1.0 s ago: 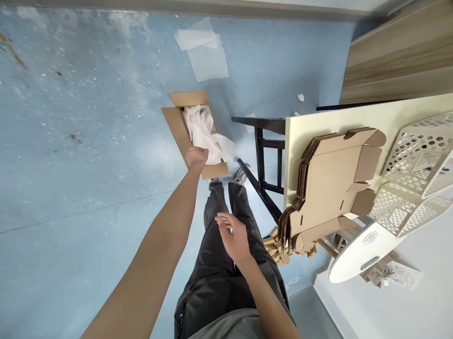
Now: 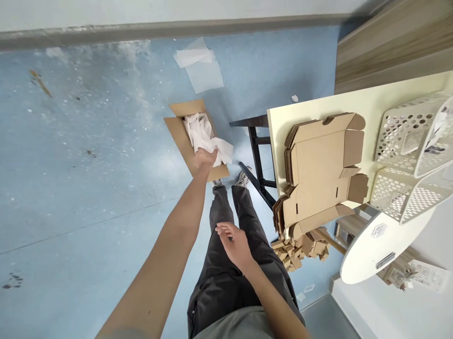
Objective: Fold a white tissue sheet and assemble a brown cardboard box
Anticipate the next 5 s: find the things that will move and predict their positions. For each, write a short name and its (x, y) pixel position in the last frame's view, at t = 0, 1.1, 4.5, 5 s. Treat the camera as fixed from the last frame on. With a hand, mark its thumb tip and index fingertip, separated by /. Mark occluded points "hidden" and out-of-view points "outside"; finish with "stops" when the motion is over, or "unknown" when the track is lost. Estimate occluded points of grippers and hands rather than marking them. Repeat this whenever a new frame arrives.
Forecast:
white tissue sheet: hidden outside (398, 229) (392, 223)
right hand: (219, 228)/(214, 226) (196, 251)/(195, 236) (423, 211)/(417, 209) (379, 236)/(374, 234)

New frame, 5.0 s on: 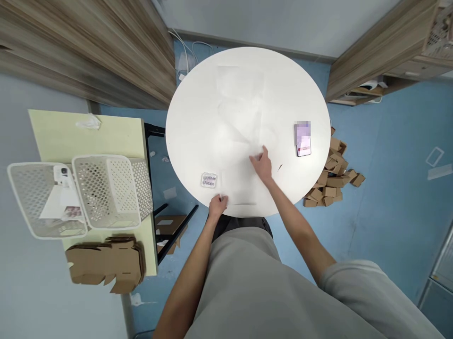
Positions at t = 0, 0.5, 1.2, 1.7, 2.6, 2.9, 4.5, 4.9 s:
white tissue sheet: (239, 135) (237, 140) (236, 141) (241, 142) (239, 144) (232, 136) (219, 136) (219, 135)
small clear case with purple contents: (209, 180) (211, 182) (233, 193) (233, 191) hidden hidden hidden hidden
left hand: (229, 197)/(226, 200) (210, 190)/(212, 174) (229, 200)/(233, 183) (230, 198)/(235, 184) (222, 187)/(224, 188) (221, 186)/(221, 182) unknown
right hand: (250, 156)/(262, 145) (250, 194)/(255, 190) (254, 200)/(254, 201) (254, 201)/(253, 202) (225, 203)/(225, 199) (228, 199)/(226, 195) (223, 199)/(222, 194) (223, 197)/(223, 194)

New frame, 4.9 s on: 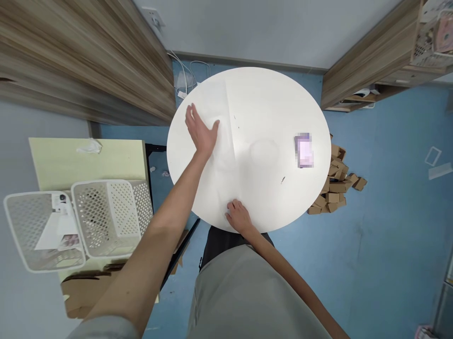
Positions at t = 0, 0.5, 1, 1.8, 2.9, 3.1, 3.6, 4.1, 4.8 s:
white tissue sheet: (222, 151) (222, 145) (222, 143) (229, 152) (243, 158) (241, 155) (238, 152) (235, 154) (234, 148)
left hand: (222, 124)/(205, 109) (238, 167)/(236, 145) (229, 200)/(235, 196) (227, 215)/(233, 203) (220, 207)/(220, 211) (220, 208)/(218, 214) (231, 211)/(237, 204) (232, 218)/(230, 201) (221, 192)/(220, 193)
right hand: (228, 213)/(227, 209) (228, 212)/(228, 208) (231, 210)/(229, 207) (236, 205)/(239, 204) (227, 224)/(232, 207) (230, 225)/(224, 208) (237, 217)/(227, 207) (234, 209)/(232, 201) (235, 195)/(237, 191)

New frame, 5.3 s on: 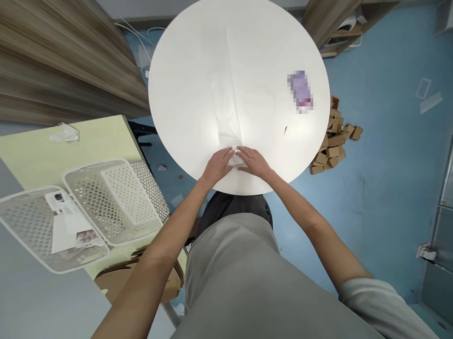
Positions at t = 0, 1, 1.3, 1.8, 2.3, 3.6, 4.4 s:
white tissue sheet: (225, 102) (226, 115) (227, 121) (228, 124) (227, 124) (222, 134) (228, 144)
left hand: (233, 166)/(237, 151) (231, 160)/(234, 150) (232, 171)/(236, 155) (230, 161)/(228, 163) (223, 154)/(215, 140) (227, 153)/(223, 159) (230, 172)/(231, 156)
right hand: (238, 165)/(233, 153) (239, 160)/(233, 155) (239, 170)/(234, 159) (235, 158)/(238, 157) (236, 152)/(231, 147) (238, 153)/(241, 153) (233, 171)/(232, 157)

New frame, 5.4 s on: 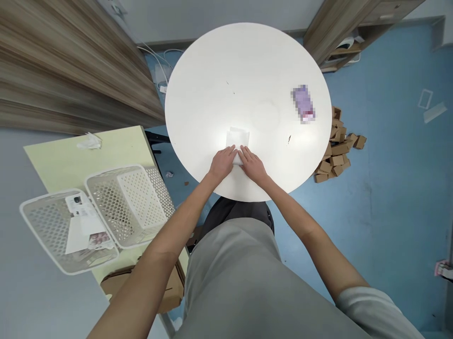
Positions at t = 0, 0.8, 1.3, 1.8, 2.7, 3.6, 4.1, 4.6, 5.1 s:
white tissue sheet: (238, 145) (237, 138) (235, 137) (220, 151) stops
brown cardboard box blank: (127, 285) (127, 285) (127, 285) (127, 285) (138, 309) outside (235, 192) (270, 162) (260, 160)
left hand: (232, 165)/(240, 150) (236, 138)/(234, 141) (236, 151)/(234, 148) (218, 168)/(216, 164) (185, 271)/(180, 267) outside (231, 221)/(246, 203) (251, 187)/(261, 177) (238, 181)/(246, 172)
right hand: (241, 165)/(237, 151) (245, 136)/(243, 132) (244, 136)/(242, 133) (226, 152)/(227, 148) (205, 261)/(205, 260) (157, 327)/(162, 312) (278, 185)/(267, 176) (288, 168)/(284, 170) (286, 166)/(285, 163)

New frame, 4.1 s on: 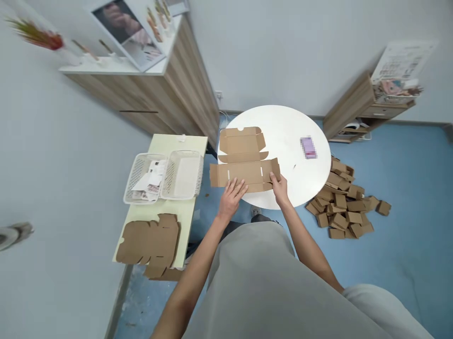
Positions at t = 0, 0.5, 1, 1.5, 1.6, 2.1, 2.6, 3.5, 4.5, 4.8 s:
brown cardboard box blank: (244, 162) (272, 169) (267, 168) (268, 169) (269, 168) (272, 172) (274, 173) (273, 173) (276, 177) (276, 177)
left hand: (234, 197)/(248, 186) (257, 194)/(267, 189) (248, 186)/(256, 182) (253, 190)/(259, 189) (253, 190)/(260, 189) (256, 193)/(259, 184) unknown
right hand: (271, 173)/(267, 172) (288, 182)/(286, 186) (287, 182)/(288, 182) (279, 173)/(283, 167) (279, 172)/(282, 166) (273, 185)/(277, 173) (281, 195)/(278, 175) (281, 195)/(278, 176) (287, 188)/(289, 178) (292, 190)/(290, 189)

